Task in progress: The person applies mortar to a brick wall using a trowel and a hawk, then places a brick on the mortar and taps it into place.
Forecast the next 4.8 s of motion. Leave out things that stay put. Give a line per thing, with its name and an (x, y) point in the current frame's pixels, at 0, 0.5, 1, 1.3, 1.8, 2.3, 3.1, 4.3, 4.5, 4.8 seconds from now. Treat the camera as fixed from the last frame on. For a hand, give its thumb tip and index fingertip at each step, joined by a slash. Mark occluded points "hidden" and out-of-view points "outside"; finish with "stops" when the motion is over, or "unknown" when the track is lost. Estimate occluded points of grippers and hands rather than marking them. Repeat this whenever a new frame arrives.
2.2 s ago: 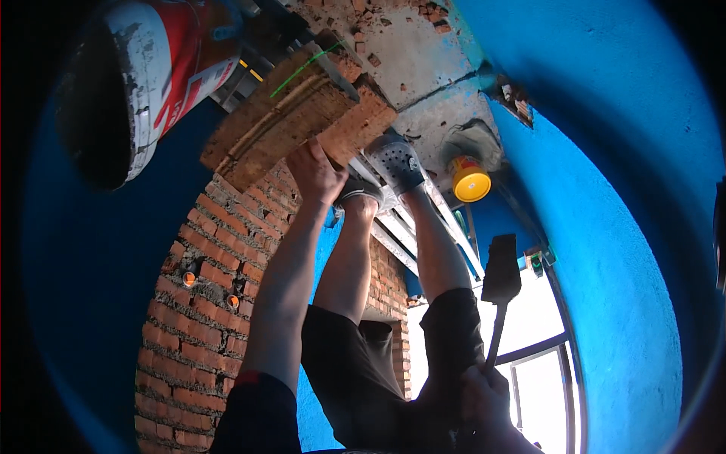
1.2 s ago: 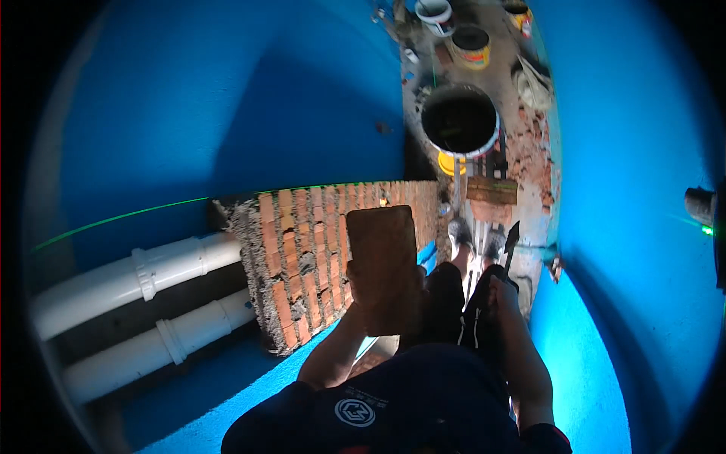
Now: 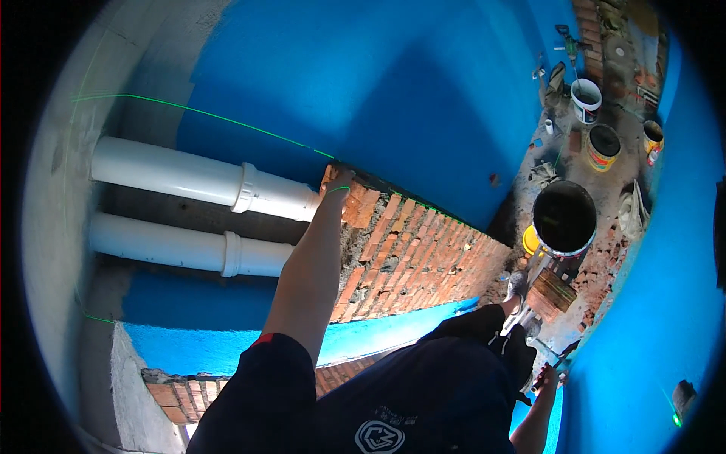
metal brick trowel: (567, 351) (567, 341) (565, 282) (494, 245) (399, 226) (362, 192) (348, 175) (351, 173) (358, 171) (405, 191)
red clay brick: (349, 199) (355, 198) (362, 195) (360, 196) (355, 199) (358, 193) (360, 201) stops
left hand: (355, 172)/(335, 169) (362, 171)/(350, 170) (360, 179)/(338, 177) (364, 189)/(341, 176) (362, 190)/(341, 179) (348, 208)/(349, 200) (357, 215)/(349, 189) (362, 211)/(345, 178) stops
right hand: (547, 361)/(547, 368) (547, 352)/(544, 359) (545, 332)/(544, 343) (513, 309)/(516, 313) (462, 289)/(464, 268) (421, 280)/(412, 236) (386, 242)/(379, 209) (377, 236)/(376, 205) (405, 218)/(398, 195) (439, 207)/(426, 194)

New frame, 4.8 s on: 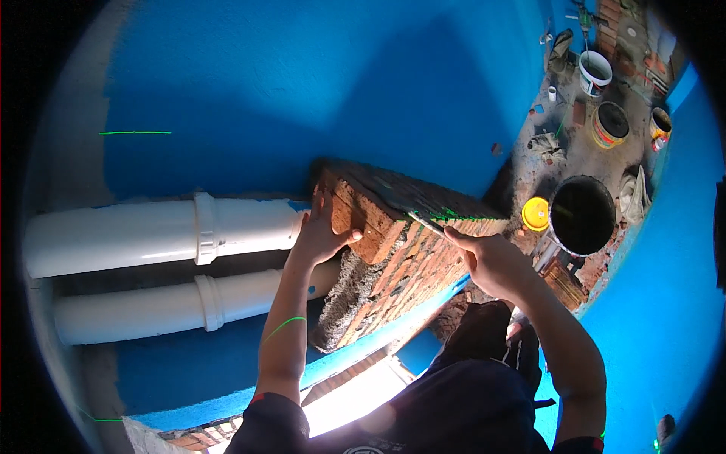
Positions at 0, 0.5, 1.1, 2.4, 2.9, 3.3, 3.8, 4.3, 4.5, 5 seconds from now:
metal brick trowel: (424, 222) (454, 221) (413, 273) (543, 357) (515, 416) (551, 387) (581, 347) (579, 375) (578, 368) (524, 292)
red clay brick: (361, 218) (366, 214) (370, 203) (354, 224) stops
red clay brick: (568, 283) (568, 283) (568, 283) (568, 283) (568, 279) (490, 330) (337, 310) (343, 280) (342, 283) (343, 277)
left hand: (361, 236)/(325, 188) (365, 231)/(329, 177) (371, 219)/(330, 171) (536, 303)/(544, 294) (547, 297)/(560, 281) (475, 350)/(478, 319) (354, 330)/(324, 294) (356, 298)/(331, 257) (355, 302)/(329, 261) (360, 301)/(331, 254)
right hand: (471, 250)/(453, 227) (487, 310)/(493, 306) (431, 355)/(444, 353) (518, 394)/(516, 404) (487, 430)/(478, 436) (525, 409)/(519, 417) (567, 377)/(564, 387) (567, 386)/(564, 396) (567, 386)/(565, 395) (535, 363)/(538, 367)

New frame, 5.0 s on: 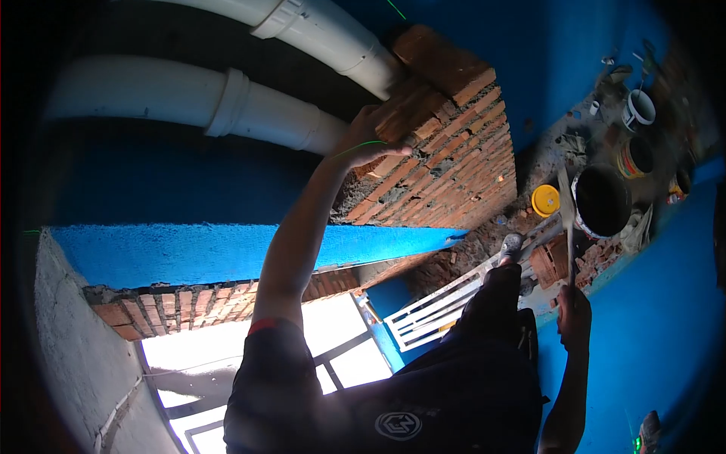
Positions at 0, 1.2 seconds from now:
metal brick trowel: (566, 210) (379, 114)
left hand: (408, 154)/(391, 101) (387, 152)/(376, 112)
right hand: (564, 291)/(562, 301) (440, 191)/(435, 168)

